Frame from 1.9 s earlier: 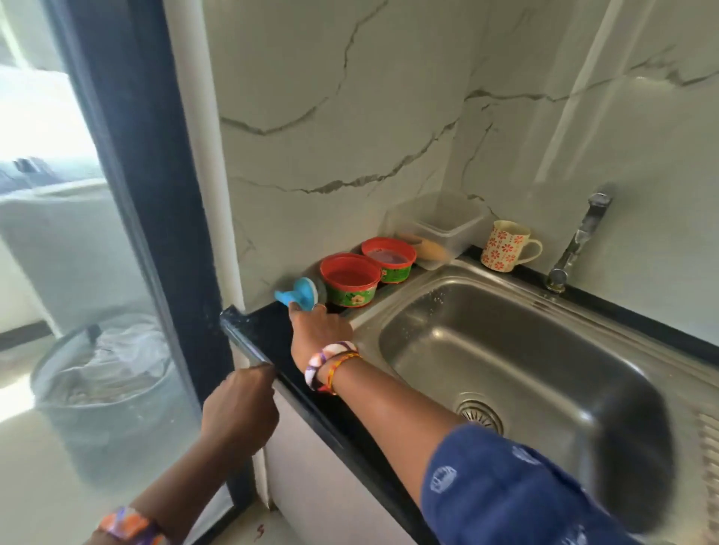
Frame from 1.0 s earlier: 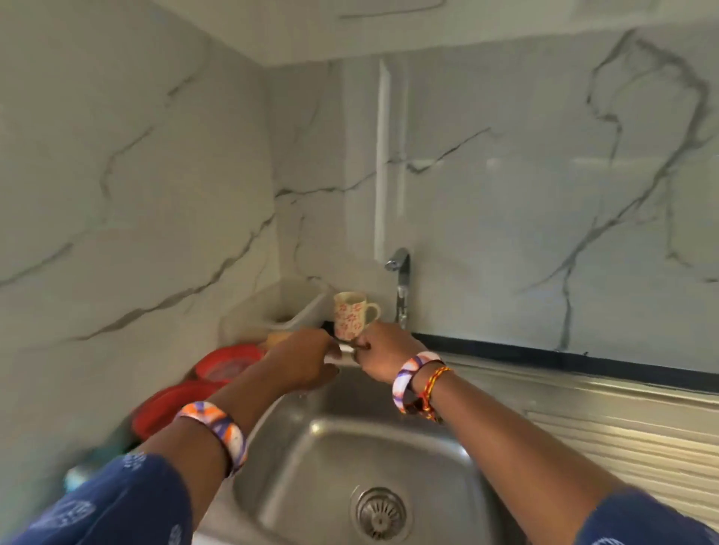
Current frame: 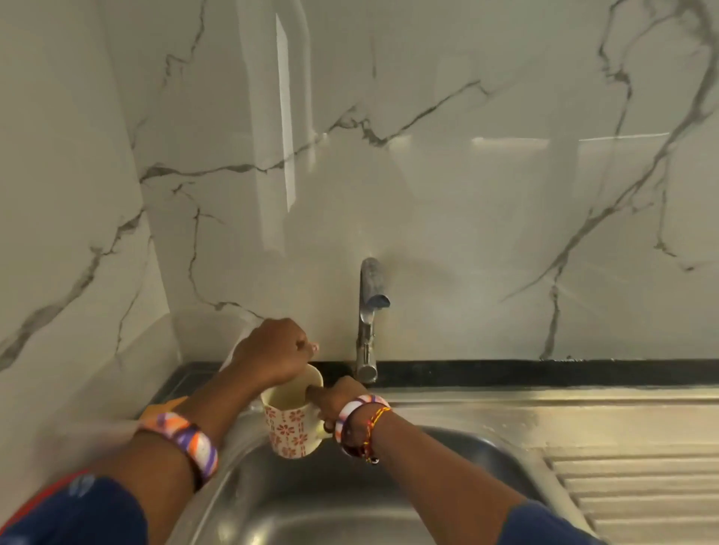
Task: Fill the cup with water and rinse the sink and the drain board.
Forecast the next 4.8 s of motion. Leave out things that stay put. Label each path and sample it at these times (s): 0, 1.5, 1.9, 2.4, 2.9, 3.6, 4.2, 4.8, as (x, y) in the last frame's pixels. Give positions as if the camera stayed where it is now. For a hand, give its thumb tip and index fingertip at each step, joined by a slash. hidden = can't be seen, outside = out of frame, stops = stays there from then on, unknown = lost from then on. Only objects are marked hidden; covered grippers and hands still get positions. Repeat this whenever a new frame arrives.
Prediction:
cream mug with red flowers: (293, 414) (355, 474) (359, 476) (355, 486) (359, 490) (360, 489) (362, 496) (362, 500)
chrome tap lever: (366, 366) (351, 374) stops
left hand: (322, 343)/(305, 363) (340, 376)/(346, 382) (340, 376)/(344, 383) (339, 374)/(344, 385) (338, 375)/(342, 389) (336, 375)/(338, 387) (336, 375)/(339, 384) (342, 364)/(346, 370)
right hand: (310, 393)/(313, 414) (382, 434)/(379, 467) (384, 434)/(383, 467) (379, 442)/(376, 476) (384, 446)/(381, 478) (385, 447)/(382, 480) (384, 452)/(383, 485) (383, 455)/(385, 488)

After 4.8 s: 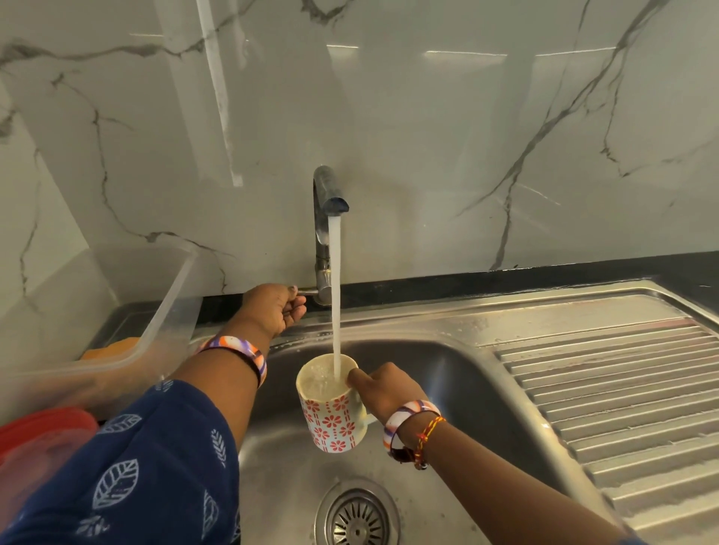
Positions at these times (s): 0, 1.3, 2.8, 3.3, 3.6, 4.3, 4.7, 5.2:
cream mug with red flowers: (331, 405) outside outside (710, 268) (701, 266) (674, 266) outside (661, 335)
chrome tap lever: (309, 292) (330, 285) stops
left hand: (300, 286)/(306, 291) (652, 356)/(623, 330) outside/(700, 313) (683, 322)/(645, 295) (656, 325)/(615, 296) (650, 343)/(589, 312) outside/(680, 344) (653, 422)/(590, 364)
right hand: (349, 364)/(352, 392) outside outside (694, 244)/(715, 250) (678, 240)/outside (669, 239)/(701, 250) (718, 294)/outside (638, 330)/(639, 307)

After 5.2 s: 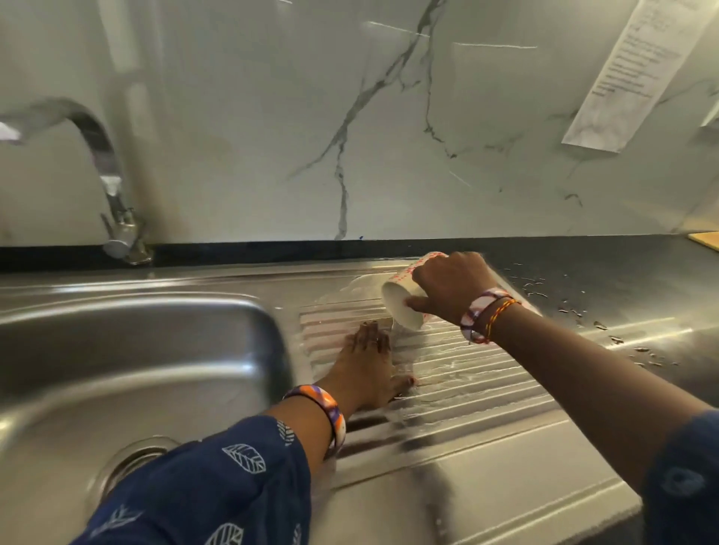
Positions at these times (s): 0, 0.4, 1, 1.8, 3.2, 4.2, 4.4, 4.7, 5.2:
cream mug with red flowers: (409, 294) (219, 286) (86, 337) (68, 343) (82, 354) (77, 378) (85, 375) stops
chrome tap lever: (109, 231) (109, 231) (113, 240) (97, 246) (90, 246) stops
left hand: (403, 372)/(376, 323) (206, 330)/(200, 308) (105, 220)/(96, 234) (95, 238)/(90, 256) (93, 240)/(83, 258) stops
right hand: (385, 288)/(402, 270) (194, 269)/(231, 254) (114, 289)/(113, 316) (102, 308)/(97, 340) (114, 314)/(110, 347) (114, 337)/(117, 371) (119, 336)/(121, 370) stops

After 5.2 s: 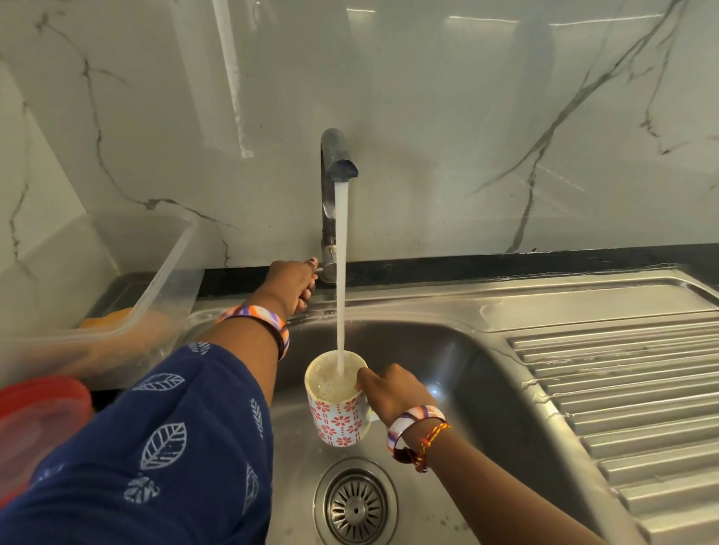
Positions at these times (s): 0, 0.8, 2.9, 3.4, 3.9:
cream mug with red flowers: (338, 400) (401, 378) (637, 236) outside outside
left hand: (317, 263)/(320, 283) (356, 314)/(351, 330) (540, 286)/(504, 262) outside/(701, 276) outside
right hand: (359, 362)/(368, 399) (436, 326)/(434, 358) (637, 208)/(661, 216) unknown

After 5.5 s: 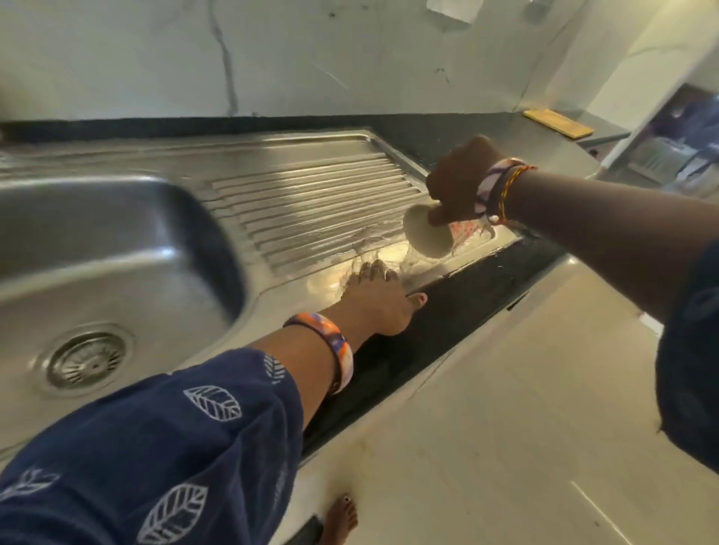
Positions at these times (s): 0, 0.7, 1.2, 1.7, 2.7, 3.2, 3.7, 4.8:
cream mug with red flowers: (440, 230) outside outside outside outside outside outside outside
left hand: (420, 293)/(393, 265) outside outside outside outside outside outside outside
right hand: (422, 220)/(445, 199) outside outside outside outside outside outside outside

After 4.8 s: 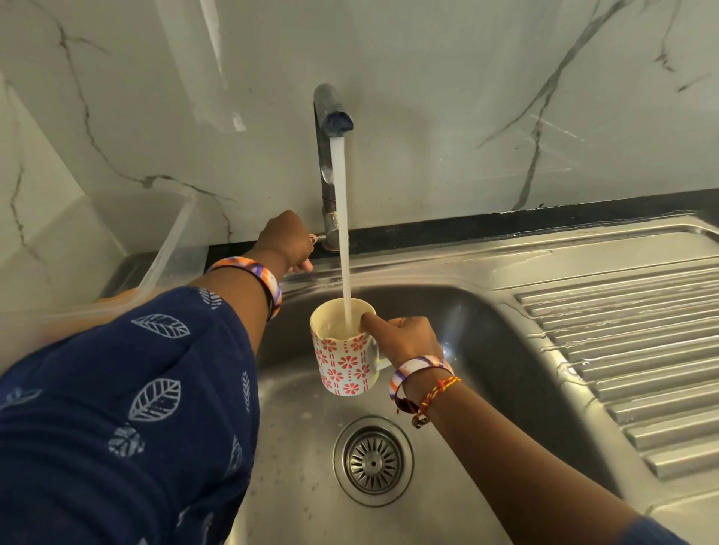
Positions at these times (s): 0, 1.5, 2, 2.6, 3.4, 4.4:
cream mug with red flowers: (345, 348) (346, 357) (395, 339) outside outside outside
chrome tap lever: (320, 237) (319, 238) (340, 237) (335, 224) (335, 224) hidden
left hand: (310, 252)/(306, 250) (310, 246)/(309, 255) (345, 230)/(333, 234) outside outside outside
right hand: (363, 310)/(368, 338) (364, 321)/(370, 352) (421, 292)/(426, 326) outside outside outside

